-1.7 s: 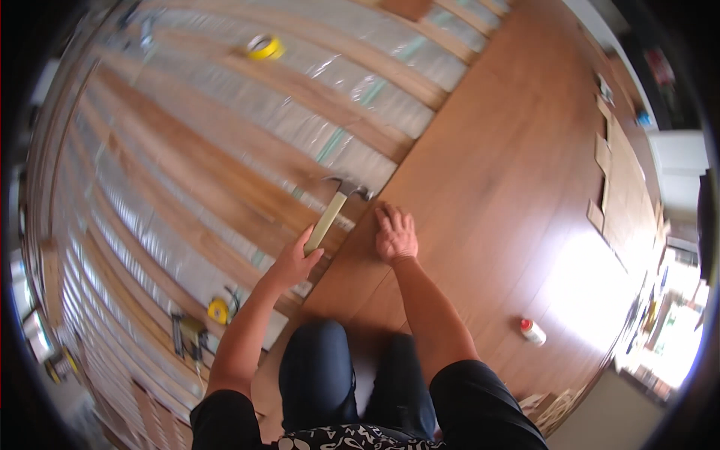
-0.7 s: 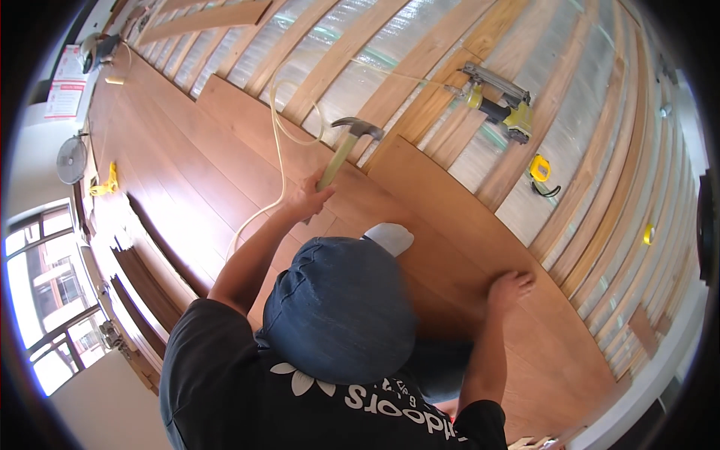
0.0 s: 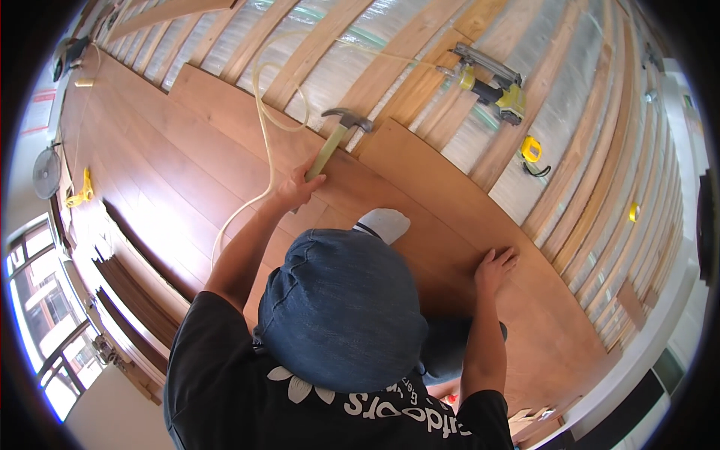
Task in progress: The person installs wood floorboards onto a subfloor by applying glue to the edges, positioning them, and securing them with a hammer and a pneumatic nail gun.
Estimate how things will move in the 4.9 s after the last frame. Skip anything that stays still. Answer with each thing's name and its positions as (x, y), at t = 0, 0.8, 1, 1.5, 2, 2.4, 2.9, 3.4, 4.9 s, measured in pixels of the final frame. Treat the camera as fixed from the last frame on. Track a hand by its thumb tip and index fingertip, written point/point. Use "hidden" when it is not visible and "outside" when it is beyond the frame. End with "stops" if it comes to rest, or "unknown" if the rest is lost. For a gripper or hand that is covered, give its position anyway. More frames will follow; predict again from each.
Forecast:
claw hammer with pale yellow handle: (333, 142) (340, 146) (339, 145) (340, 145) (342, 142) (335, 146) (508, 178) (526, 162) (569, 217)
left hand: (326, 179)/(321, 155) (323, 185)/(318, 160) (322, 182)/(314, 159) (320, 183)/(315, 158) (316, 175)/(313, 155) (306, 168)/(303, 146) (415, 193)/(428, 168) (424, 140)/(404, 146) (378, 177)/(384, 171)

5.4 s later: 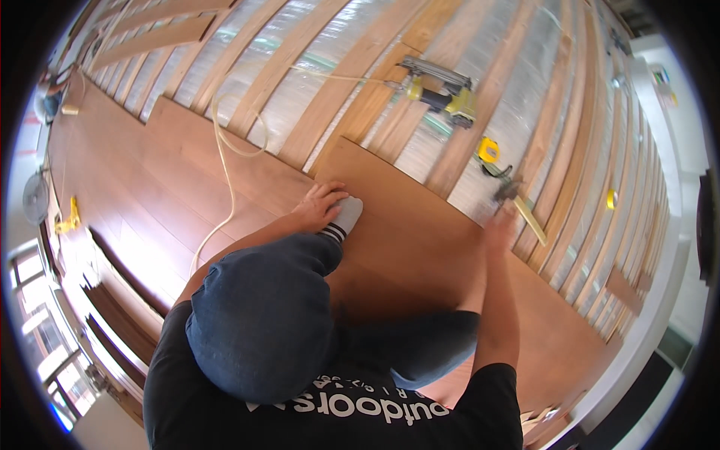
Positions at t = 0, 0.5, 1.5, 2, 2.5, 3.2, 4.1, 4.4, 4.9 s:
claw hammer with pale yellow handle: (523, 209) (507, 206) (260, 155) (274, 165) (283, 167) (393, 147) (512, 157) stops
yellow-green pneumatic nail gun: (441, 93) (441, 93) (441, 93) (441, 93) (441, 93) (441, 93) (430, 87) (432, 97) (304, 124)
left hand: (338, 209)/(347, 194) (327, 221)/(334, 201) (273, 155)/(274, 171) (291, 172)/(281, 180) (293, 176)/(283, 176) (395, 159)/(394, 161) (376, 189)/(364, 189) (375, 193)/(373, 190) (333, 218)/(339, 195)
right hand: (491, 215)/(507, 204) (525, 232)/(530, 226) (409, 218)/(433, 199) unknown

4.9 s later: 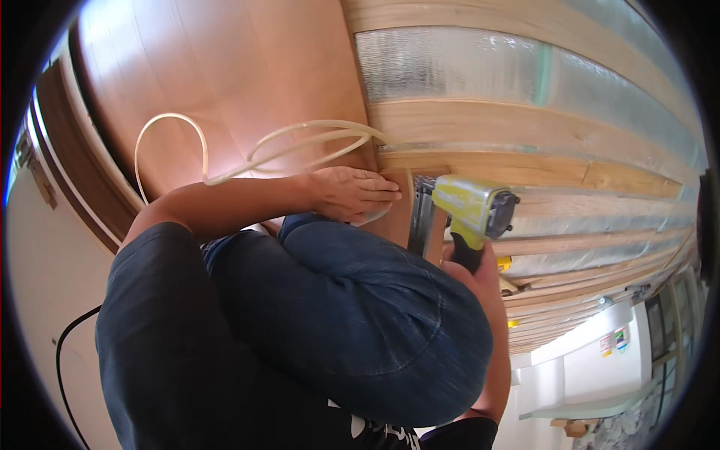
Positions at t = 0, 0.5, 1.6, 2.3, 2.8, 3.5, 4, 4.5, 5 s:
yellow-green pneumatic nail gun: (459, 219) (430, 199) (457, 203) (482, 234) (492, 239) (486, 259) (483, 266) (477, 273) (462, 299)
left hand: (367, 218)/(393, 203) (369, 218)/(393, 204) (369, 217)/(393, 202) (389, 195)/(402, 195) (390, 194)/(399, 191) (463, 177)/(479, 184) (465, 174)/(478, 182) (465, 170)/(479, 179) (447, 229)/(460, 232)
right hand: (449, 262)/(460, 239) (422, 243)/(437, 205) (446, 237)/(455, 209) (460, 252)/(458, 220) (458, 247)/(456, 224) (443, 271)/(453, 244) (441, 274)/(445, 251) (436, 280)/(443, 259) (431, 304)/(439, 285)

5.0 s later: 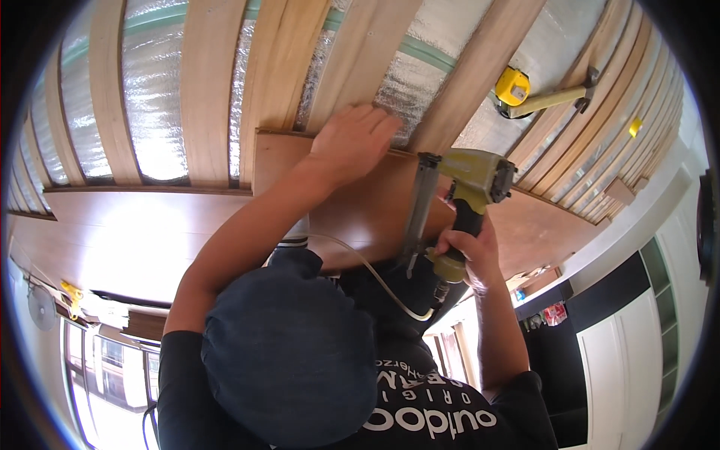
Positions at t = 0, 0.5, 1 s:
yellow-green pneumatic nail gun: (461, 206) (468, 201) (476, 205)
right hand: (451, 232)/(454, 194) (457, 228)/(456, 196) (467, 236)/(466, 205)

